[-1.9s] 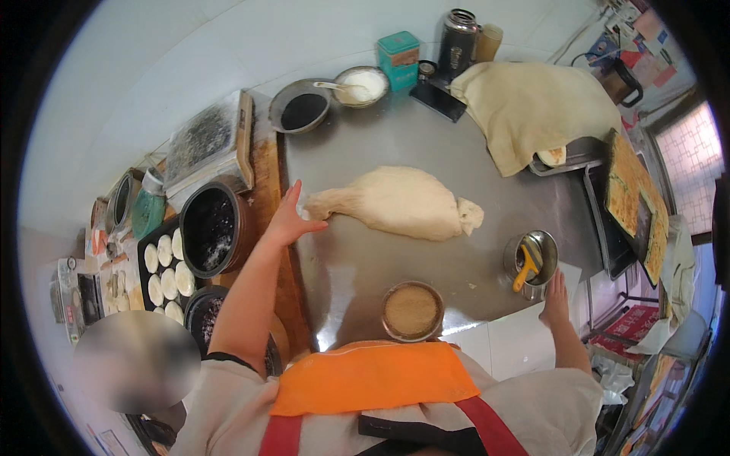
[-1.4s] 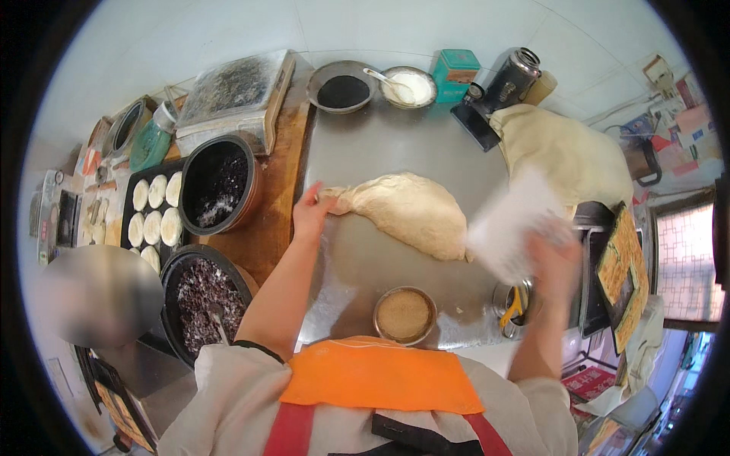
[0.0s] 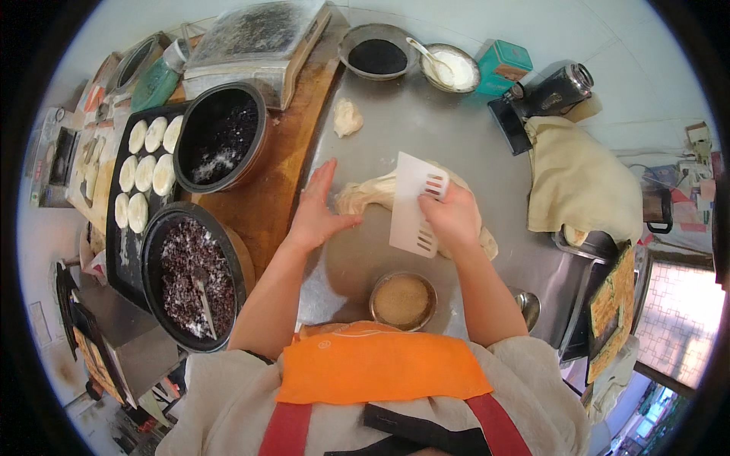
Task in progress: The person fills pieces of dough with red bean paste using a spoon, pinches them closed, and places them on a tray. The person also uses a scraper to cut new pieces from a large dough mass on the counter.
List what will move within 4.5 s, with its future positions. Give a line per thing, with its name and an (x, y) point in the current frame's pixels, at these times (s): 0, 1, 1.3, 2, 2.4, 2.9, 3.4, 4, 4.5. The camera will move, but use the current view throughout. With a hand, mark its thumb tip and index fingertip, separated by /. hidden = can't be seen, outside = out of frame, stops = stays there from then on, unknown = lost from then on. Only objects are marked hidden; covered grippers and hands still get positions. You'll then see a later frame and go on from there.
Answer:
large dough mass: (439, 192) (417, 187) (451, 195) (451, 195) (451, 195) (451, 195) (436, 198) (447, 238) (441, 214)
white plastic dough scraper: (417, 205) (445, 208) (407, 221) (465, 204) (432, 220) (403, 204) (462, 215) (427, 193) (476, 226)
small dough piece: hidden hidden hidden hidden (385, 205) (358, 208) (344, 224) stops
left hand: (359, 224)/(344, 170) (403, 223)/(401, 191) (370, 243)/(356, 198) (407, 193)/(418, 145) (378, 239)/(365, 184) (365, 229)/(348, 202) (416, 235)/(416, 193) (394, 196)/(373, 164) (424, 232)/(438, 196)
right hand: (425, 200)/(424, 191) (459, 203)/(457, 198) (414, 212)/(415, 206) (481, 199)/(482, 190) (439, 214)/(439, 207) (416, 188)/(416, 188) (473, 215)/(473, 209) (443, 181)/(441, 179) (491, 223)/(491, 215)

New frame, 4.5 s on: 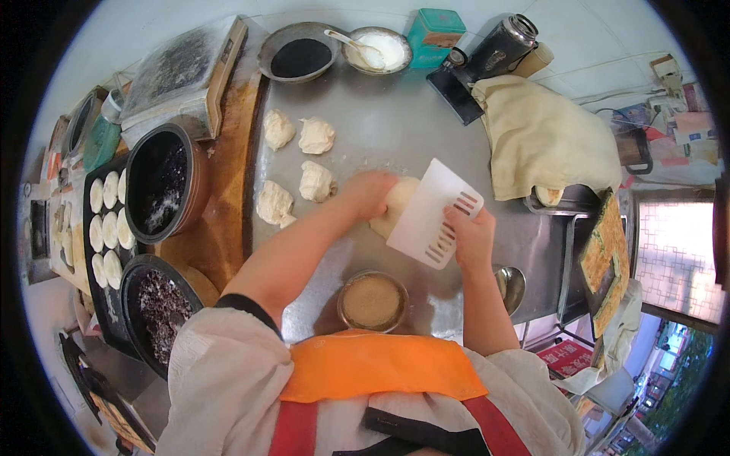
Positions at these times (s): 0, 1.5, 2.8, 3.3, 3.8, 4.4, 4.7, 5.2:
large dough mass: (398, 205) (409, 216) stops
white plastic dough scraper: (435, 213) (408, 157) stops
small dough piece: hidden (236, 284) (372, 300) (345, 308) (258, 326) (177, 360) (151, 356) (110, 346)
metal spoon: (187, 344) (187, 344) (187, 344) (187, 344) (187, 344) (187, 344) (187, 344) (176, 300)
left hand: (383, 227)/(394, 186) (189, 251)/(214, 256) (386, 283)/(380, 281) (309, 280)/(329, 276) (194, 313)/(244, 301) (139, 353)/(161, 326) (140, 360)/(146, 339) (112, 350)/(103, 340)
right hand: (450, 208)/(449, 198) (237, 258)/(244, 259) (444, 317)/(448, 305) (336, 309)/(340, 287) (257, 279)/(241, 285) (141, 331)/(156, 336) (172, 405)/(155, 402) (173, 294)/(179, 292)

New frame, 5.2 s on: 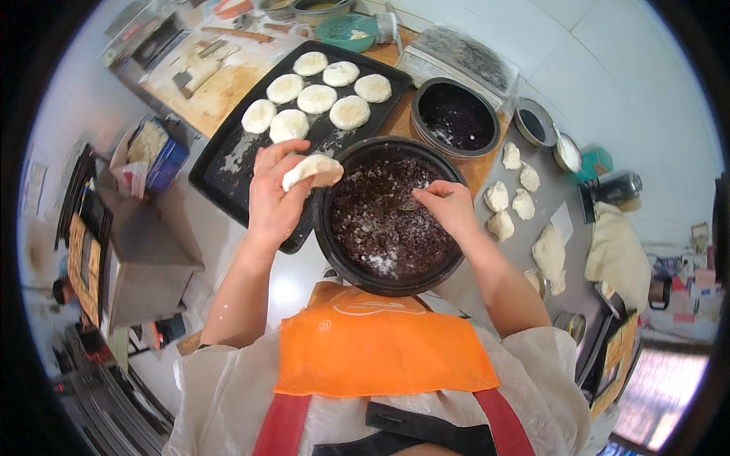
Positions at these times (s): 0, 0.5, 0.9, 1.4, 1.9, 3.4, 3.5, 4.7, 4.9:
small dough piece: (313, 172) (315, 174) (323, 183) (355, 206) (384, 210) (383, 204) (382, 205) (390, 189) (400, 205)
metal spoon: (415, 202) (395, 239) (393, 243) (423, 215) (424, 218) (419, 210) (419, 212) (395, 255) (395, 255)
left hand: (306, 178)/(312, 159) (316, 185)/(322, 161) (321, 180)/(328, 168) (345, 223)/(369, 191) (370, 227)/(397, 189) (370, 179)/(392, 181) (373, 182)/(392, 182) (373, 158)/(400, 169) (397, 170)/(413, 188)
right hand: (423, 196)/(425, 198) (382, 237)/(383, 237) (381, 243)/(377, 247) (422, 210)/(415, 208) (430, 213)/(423, 213) (429, 210)/(422, 206) (428, 211)/(421, 208) (393, 219)/(393, 200) (408, 204)/(412, 175)

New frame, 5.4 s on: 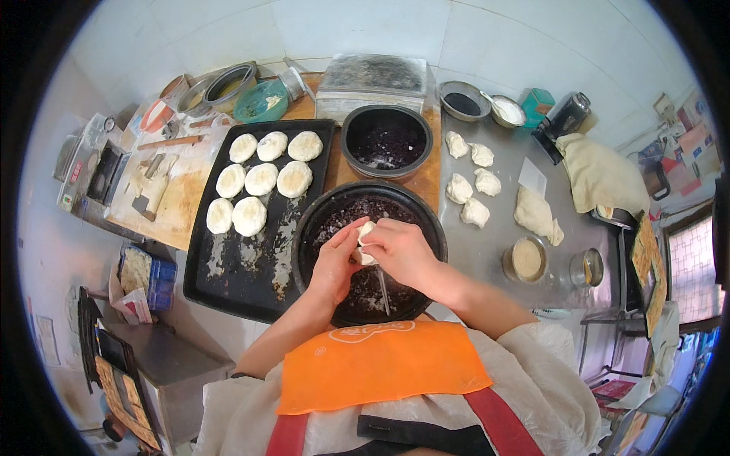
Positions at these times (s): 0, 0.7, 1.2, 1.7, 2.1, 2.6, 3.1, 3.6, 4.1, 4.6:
small dough piece: (366, 243) (411, 253) (529, 247) (537, 242) (281, 280) (282, 214) (289, 214) stops
left hand: (349, 224)/(367, 219) (377, 201)/(405, 214) (452, 194)/(445, 191) (424, 220)/(441, 224) (262, 244)/(306, 241) (199, 288)/(211, 281) (206, 291)/(219, 286) (286, 242)/(283, 217) (297, 217)/(293, 199) (304, 122)/(308, 103)
right hand: (369, 249)/(366, 239) (404, 242)/(405, 226) (509, 259)/(523, 232) (536, 252)/(543, 218) (298, 299)/(283, 243) (281, 219)/(301, 191) (271, 231)/(287, 205) (251, 256)/(252, 230) (470, 286)/(465, 274) (575, 288)/(587, 276)

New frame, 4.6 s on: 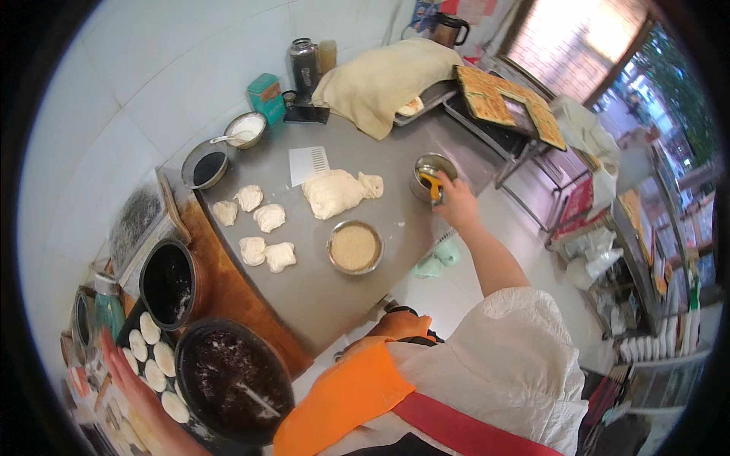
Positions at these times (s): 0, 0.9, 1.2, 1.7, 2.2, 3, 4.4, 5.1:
small dough piece: (281, 256) (281, 256) (281, 256) (281, 256) (237, 317) hidden (297, 310) hidden
left hand: (115, 356)/(108, 333) (332, 167)/(364, 166) (310, 193)/(352, 173) (162, 390)/(170, 341) (328, 297)/(328, 266) (448, 240)/(453, 232) (363, 390)/(365, 372) (522, 407)/(532, 392)
right hand: (439, 207)/(440, 185) (438, 186)/(439, 183) (331, 243)/(325, 189) (267, 258)/(262, 237) (241, 325)/(237, 292) (386, 202)/(381, 214) (433, 350)/(435, 342) outside/(509, 455)

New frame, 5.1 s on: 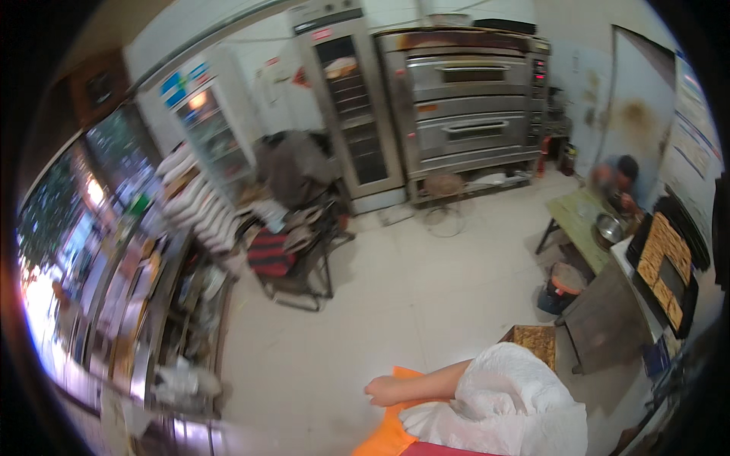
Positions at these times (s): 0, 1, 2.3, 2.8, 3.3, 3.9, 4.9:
steel upper oven door: (470, 76) (470, 76) (480, 114) (467, 91) (462, 88) hidden hidden
left hand: outside (418, 208)/(414, 196) (465, 177)/(450, 179) (464, 185)/(451, 189) (427, 227)/(414, 236) (342, 249)/(330, 261) (303, 252)/(301, 254)
right hand: (370, 407)/(364, 399) (501, 178)/(502, 176) (488, 117)/(486, 118) (500, 86)/(500, 84) (489, 97)/(496, 87) (331, 221)/(325, 222) (295, 234)/(298, 232)

